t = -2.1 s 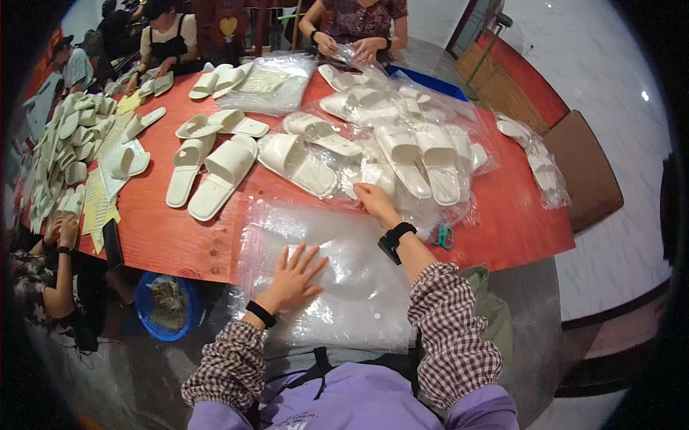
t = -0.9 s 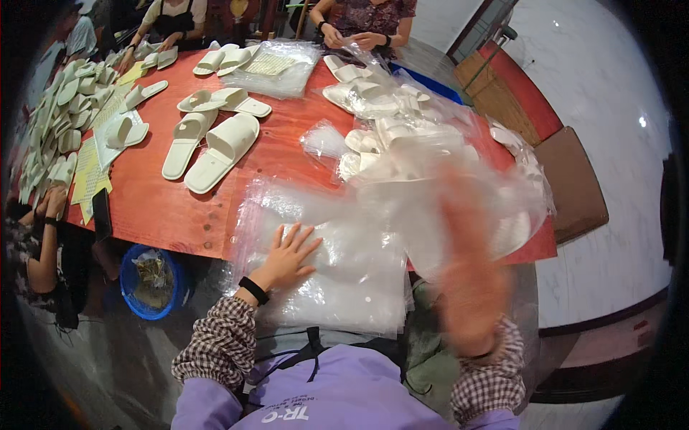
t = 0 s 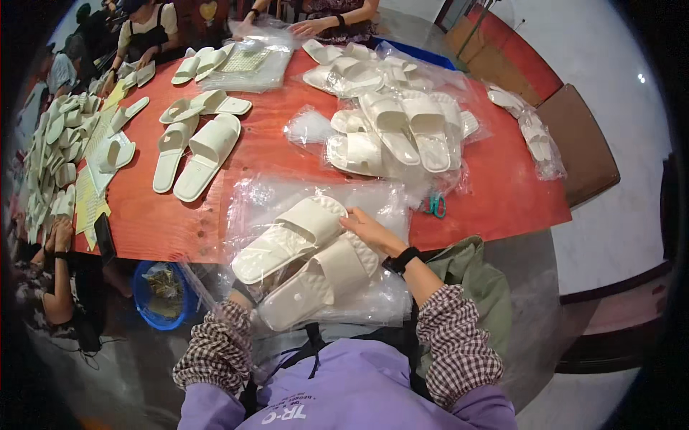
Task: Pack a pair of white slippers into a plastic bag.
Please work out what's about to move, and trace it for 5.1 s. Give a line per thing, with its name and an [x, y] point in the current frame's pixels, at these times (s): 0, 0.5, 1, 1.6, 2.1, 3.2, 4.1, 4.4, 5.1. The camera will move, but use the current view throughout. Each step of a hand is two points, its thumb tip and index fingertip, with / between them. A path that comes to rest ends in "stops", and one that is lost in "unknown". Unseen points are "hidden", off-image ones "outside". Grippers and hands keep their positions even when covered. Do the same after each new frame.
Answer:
pair of white slippers: [307, 261] [332, 240] [335, 242] [337, 241] [337, 240] [272, 230] [319, 235] [313, 241] [307, 245]
clear plastic bag: [296, 263] [317, 243] [316, 243] [323, 243] [324, 241] [320, 238] [313, 237] [314, 247] [314, 247]
left hand: [298, 264]/[299, 251] [267, 233]/[279, 229] [242, 253]/[231, 215] [273, 246]/[278, 247] [253, 246]/[267, 225] [250, 250]/[261, 241] [321, 261]/[313, 235] [309, 259]/[314, 232] [303, 272]/[303, 264]
right hand: [344, 220]/[342, 207] [387, 237]/[386, 215] [385, 240]/[390, 215] [387, 244]/[390, 219] [387, 243]/[391, 219] [379, 248]/[389, 219] [381, 247]/[387, 221] [390, 246]/[395, 221] [429, 215]/[444, 198]

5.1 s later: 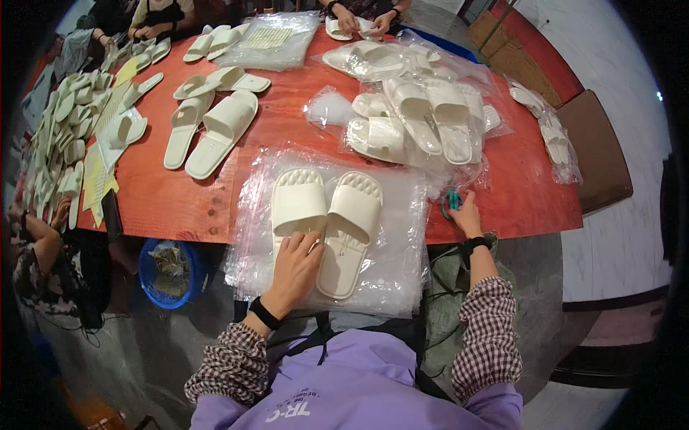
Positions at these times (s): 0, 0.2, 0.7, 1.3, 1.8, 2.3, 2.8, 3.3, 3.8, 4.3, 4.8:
teal-handled scissors: [452, 200] [465, 217] [419, 274] [362, 271] [477, 244] [476, 229] [475, 219] stops
left hand: [320, 257]/[320, 249] [330, 258]/[329, 252] [322, 255]/[321, 251] [322, 256]/[322, 252] [290, 280]/[290, 278] [168, 290]/[171, 295] [158, 300]/[160, 303] [147, 283]/[141, 269] [327, 316]/[349, 293] [305, 310]/[307, 301] [292, 305]/[290, 299]
right hand: [451, 208]/[467, 193] [472, 230]/[480, 216] [423, 295]/[415, 265] [363, 285]/[360, 275] [467, 241]/[467, 234] [453, 206]/[461, 195] [496, 209]/[489, 210] [574, 245]/[572, 235] [362, 342]/[355, 339] [445, 369]/[450, 366] [347, 283]/[348, 252]

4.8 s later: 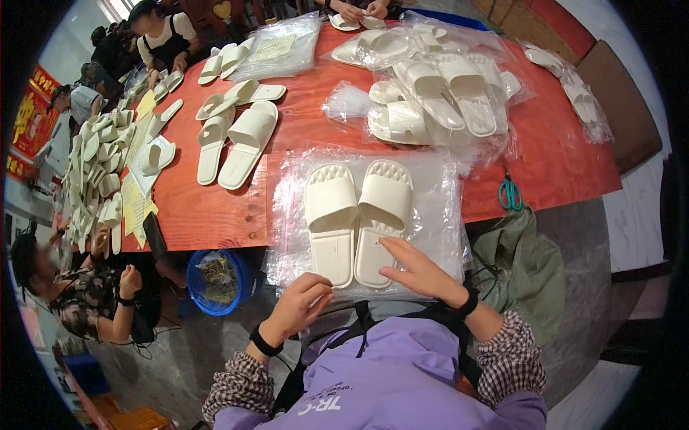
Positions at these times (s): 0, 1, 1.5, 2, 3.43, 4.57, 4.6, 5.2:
left hand: [332, 299]/[328, 293] [348, 245]/[342, 246] [349, 237]/[344, 235] [366, 237]/[356, 219] [357, 175]/[358, 166] [352, 178]/[355, 178] [352, 179]/[356, 178] [352, 181]/[353, 183]
right hand: [383, 271]/[382, 241] [407, 173]/[414, 168] [401, 169]/[404, 169] [399, 154]/[394, 154] [364, 173]/[356, 170] [362, 174]/[363, 170] [362, 174]/[363, 170] [359, 181]/[361, 179]

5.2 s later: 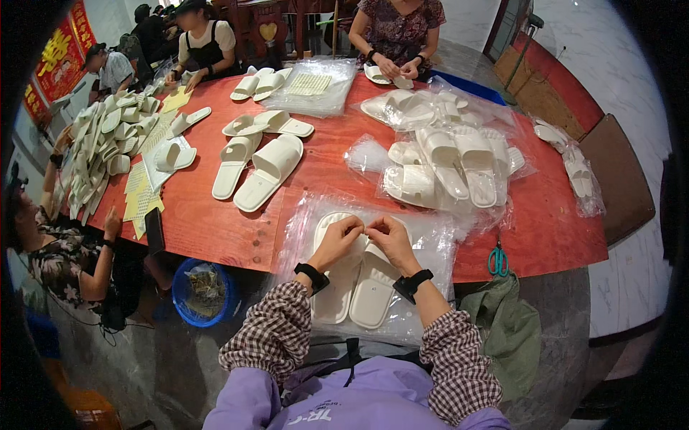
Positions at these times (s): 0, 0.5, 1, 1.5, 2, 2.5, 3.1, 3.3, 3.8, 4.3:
pair of white slippers: [356, 272] [356, 272] [353, 260] [237, 191] [227, 198] stops
pair of white slippers: [460, 166] [460, 166] [460, 166] [460, 166] [460, 166] [463, 163] [509, 202] [482, 247] [324, 249] [320, 244]
clear plastic bag: [461, 175] [461, 175] [461, 175] [461, 175] [461, 175] [464, 170] [517, 192] [495, 236] [312, 251] [309, 245]
left hand: [361, 229]/[361, 231] [346, 244]/[347, 226] [363, 276]/[359, 248] [232, 206]/[228, 189] [363, 286]/[370, 255] [368, 288]/[372, 254] [374, 284]/[377, 250] [373, 281]/[375, 249] [366, 278]/[359, 248] [366, 288]/[366, 262]
right hand: [366, 230]/[368, 228] [403, 234]/[400, 226] [390, 289]/[406, 240] [387, 295]/[400, 246] [391, 284]/[402, 246] [468, 198]/[467, 192] [585, 109]/[573, 102] [574, 150]/[556, 133] [441, 169]/[414, 155] [363, 246]/[364, 217]

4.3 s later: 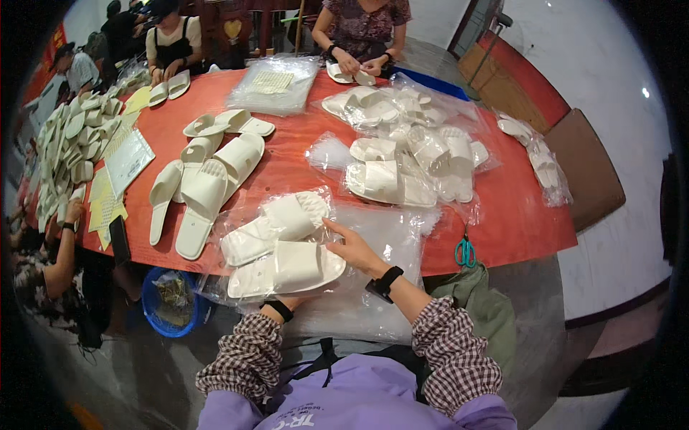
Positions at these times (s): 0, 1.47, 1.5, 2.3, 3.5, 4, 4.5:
pair of white slippers: [282, 245] [338, 260] [337, 261] [341, 266] [196, 260] [325, 269] [331, 269]
clear plastic bag: [271, 247] [326, 263] stops
left hand: [332, 287]/[329, 261] [261, 285]/[271, 289] [255, 285]/[268, 288] [298, 249]/[297, 243] [150, 274]/[148, 262] [249, 297]/[252, 278] [309, 331]/[311, 315]
right hand: [325, 244]/[325, 216] [374, 274]/[385, 244] [374, 274]/[385, 244] unknown

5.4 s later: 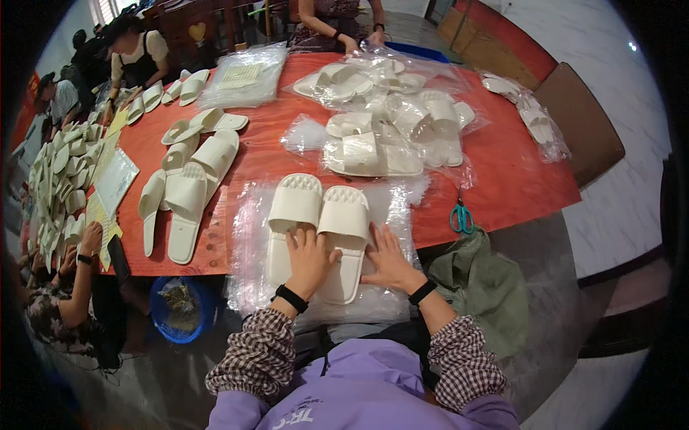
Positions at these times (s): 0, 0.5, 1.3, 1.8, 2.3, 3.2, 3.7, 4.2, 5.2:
teal-handled scissors: [461, 215] [461, 215] [457, 202] [459, 215] stops
pair of white slippers: [320, 234] [315, 239] [317, 240] [316, 242] [308, 242] [308, 242] [308, 242] [308, 240] [321, 224]
left hand: [337, 252]/[322, 231] [337, 259]/[319, 243] [339, 260]/[320, 242] [337, 274]/[324, 250] [357, 316]/[363, 286] [299, 317]/[294, 313] [293, 309]/[287, 308] [305, 264]/[302, 261] [323, 251]/[323, 239]
right hand: [360, 279]/[364, 240] [444, 205]/[443, 198] [459, 198]/[456, 198] [611, 218]/[608, 210] [378, 304]/[374, 292] [392, 253]/[389, 249] [345, 274]/[343, 253] [366, 227]/[362, 223] [373, 189]/[372, 182]

